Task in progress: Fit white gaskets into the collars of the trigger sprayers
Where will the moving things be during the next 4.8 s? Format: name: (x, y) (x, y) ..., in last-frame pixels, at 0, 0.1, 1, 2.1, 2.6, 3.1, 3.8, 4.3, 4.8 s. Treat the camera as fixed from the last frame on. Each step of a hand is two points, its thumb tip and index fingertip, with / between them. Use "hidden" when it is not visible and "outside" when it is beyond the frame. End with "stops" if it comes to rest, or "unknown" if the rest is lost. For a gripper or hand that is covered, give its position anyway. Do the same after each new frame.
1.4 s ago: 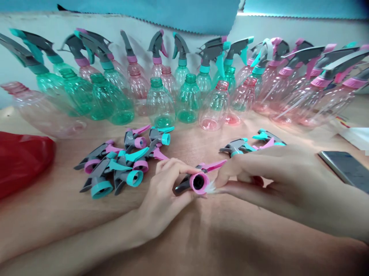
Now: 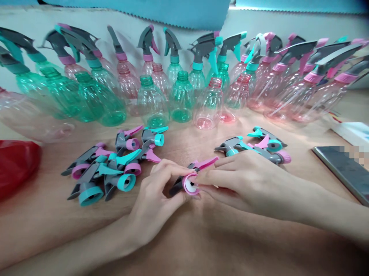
gray and pink trigger sprayer: (187, 182) (187, 183) (186, 183) (194, 213) (263, 140) (276, 153) (270, 160) (293, 165) (293, 165)
gray and teal trigger sprayer: (152, 137) (152, 137) (152, 137) (152, 137) (152, 137) (152, 137) (152, 137) (151, 140) (177, 158)
gray and teal trigger sprayer: (229, 146) (229, 146) (229, 146) (229, 146) (229, 146) (237, 147) (240, 159) (257, 157) (257, 157)
white ring gasket: (191, 184) (190, 186) (190, 184) (193, 208) hidden hidden hidden hidden hidden
left hand: (191, 189)/(194, 179) (191, 190)/(194, 181) (194, 191)/(192, 182) (198, 205)/(187, 194) (197, 191)/(196, 174) (232, 162)/(244, 151) (234, 172)/(231, 153) (157, 148)/(160, 137) (179, 166)/(183, 154)
right hand: (205, 190)/(200, 191) (204, 190)/(203, 195) (201, 188)/(197, 193) (194, 227)/(180, 201) (263, 147)/(255, 137) (270, 160)/(266, 153) (260, 163)/(253, 153) (201, 159)/(204, 157) (230, 163)/(226, 164)

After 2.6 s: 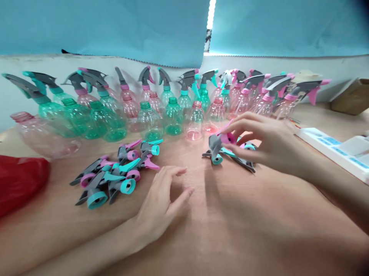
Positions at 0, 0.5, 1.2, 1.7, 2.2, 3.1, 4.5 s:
gray and pink trigger sprayer: (220, 141) (244, 153) (238, 158) (250, 160) stops
gray and teal trigger sprayer: (149, 148) (149, 148) (149, 148) (149, 150) (169, 161) (177, 177) (182, 184)
gray and teal trigger sprayer: (215, 155) (219, 152) (218, 159) (229, 157) stops
white ring gasket: hidden hidden hidden hidden (173, 160) (180, 178) (187, 188)
left hand: (187, 187)/(185, 173) (217, 164)/(226, 155) (218, 171)/(214, 156) (155, 157)/(157, 148) (172, 168)/(175, 158) (183, 183)/(183, 171) (189, 189)/(190, 184)
right hand: (227, 147)/(223, 141) (245, 160)/(243, 155) (235, 162)/(231, 155) (192, 164)/(195, 163) (215, 165)/(213, 167) (191, 184)/(193, 191) (192, 189)/(195, 189)

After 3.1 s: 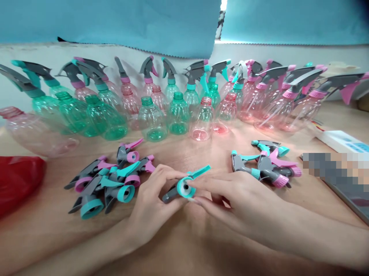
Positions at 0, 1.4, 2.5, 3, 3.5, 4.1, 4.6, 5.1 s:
gray and teal trigger sprayer: (182, 189) (188, 199) (188, 193) (187, 192) (188, 194) (188, 198) (188, 199) (189, 202)
white ring gasket: (186, 188) (194, 201) (194, 197) (191, 193) (192, 196) (192, 200) (192, 201) (193, 205)
left hand: (188, 193)/(189, 180) (195, 201)/(197, 196) (193, 197)/(195, 189) (195, 200)/(193, 187) (195, 200)/(195, 188) (197, 204)/(196, 195) stops
right hand: (199, 199)/(202, 207) (199, 203)/(204, 204) (215, 205)/(202, 202) (197, 208)/(197, 208) (205, 199)/(202, 202) (201, 202)/(198, 205) (200, 202)/(201, 205) (207, 204)/(205, 215)

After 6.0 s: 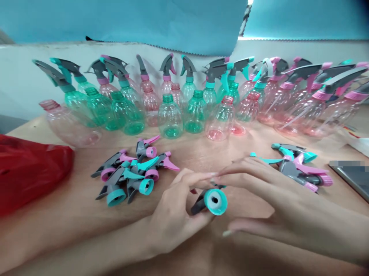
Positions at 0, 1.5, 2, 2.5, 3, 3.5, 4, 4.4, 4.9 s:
gray and teal trigger sprayer: (210, 200) hidden hidden (261, 171) (250, 164) stops
gray and teal trigger sprayer: (139, 183) (138, 189) (140, 190) (152, 205) (230, 206) (215, 193) (214, 192) (215, 193) (211, 189)
white ring gasket: hidden hidden hidden (156, 208) (191, 201) (221, 195) (221, 193) (223, 195) (218, 191)
left hand: (209, 206)/(215, 178) (136, 197)/(143, 187) (146, 202)/(141, 188) (156, 223)/(154, 207) (232, 216)/(238, 204) (217, 201)/(224, 191) (217, 198)/(222, 190) (219, 200)/(224, 192) (214, 195)/(217, 193)

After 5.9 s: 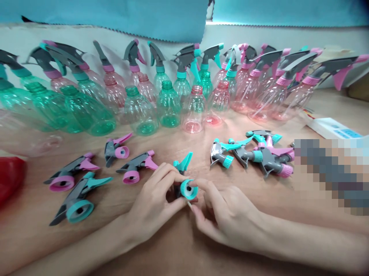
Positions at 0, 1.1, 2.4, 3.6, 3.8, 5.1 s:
gray and teal trigger sprayer: (184, 187) (187, 189) (187, 188) (188, 191) stops
white ring gasket: (189, 189) (192, 191) (191, 190) (191, 194) (193, 197) hidden
left hand: (186, 191)/(190, 189) (194, 198)/(194, 191) (197, 198)/(189, 192) (197, 205)/(192, 194) (199, 207)/(194, 195) (195, 202)/(196, 191)
right hand: (197, 206)/(188, 186) (200, 187)/(203, 194) (198, 199)/(212, 204) (207, 197)/(199, 198) (204, 197)/(198, 201) (212, 200)/(212, 204)

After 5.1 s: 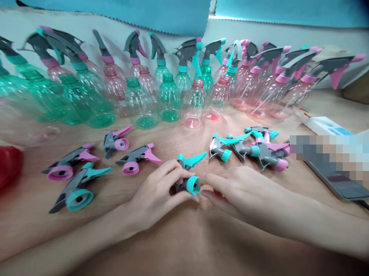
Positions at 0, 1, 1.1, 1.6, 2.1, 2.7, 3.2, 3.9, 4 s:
gray and teal trigger sprayer: (219, 149) (232, 147) (232, 147) (226, 144) (220, 145) (212, 146) stops
gray and teal trigger sprayer: (188, 183) (229, 133) (231, 129) (225, 130) (222, 134) stops
gray and pink trigger sprayer: (137, 156) (137, 156) (137, 156) (137, 156) (137, 157) (159, 173) (182, 179) (170, 178) (171, 177)
gray and teal trigger sprayer: (243, 150) (252, 145) (249, 143) (240, 142) (236, 149) stops
white ring gasket: hidden hidden hidden hidden hidden (161, 178) (184, 183) (174, 180) (175, 179)
left hand: (194, 192)/(195, 181) (238, 155)/(241, 136) (237, 155)/(241, 134) (229, 160)/(229, 139) (124, 180)/(146, 169) (162, 182)/(167, 174) (189, 188)/(192, 175) (179, 180)/(179, 170) (179, 180)/(179, 170)
right hand: (210, 190)/(210, 193) (257, 175)/(252, 145) (246, 176)/(245, 142) (232, 178)/(236, 143) (189, 176)/(188, 144) (176, 191)/(170, 164) (211, 172)/(207, 175) (199, 207)/(190, 215) (193, 199)/(179, 195)

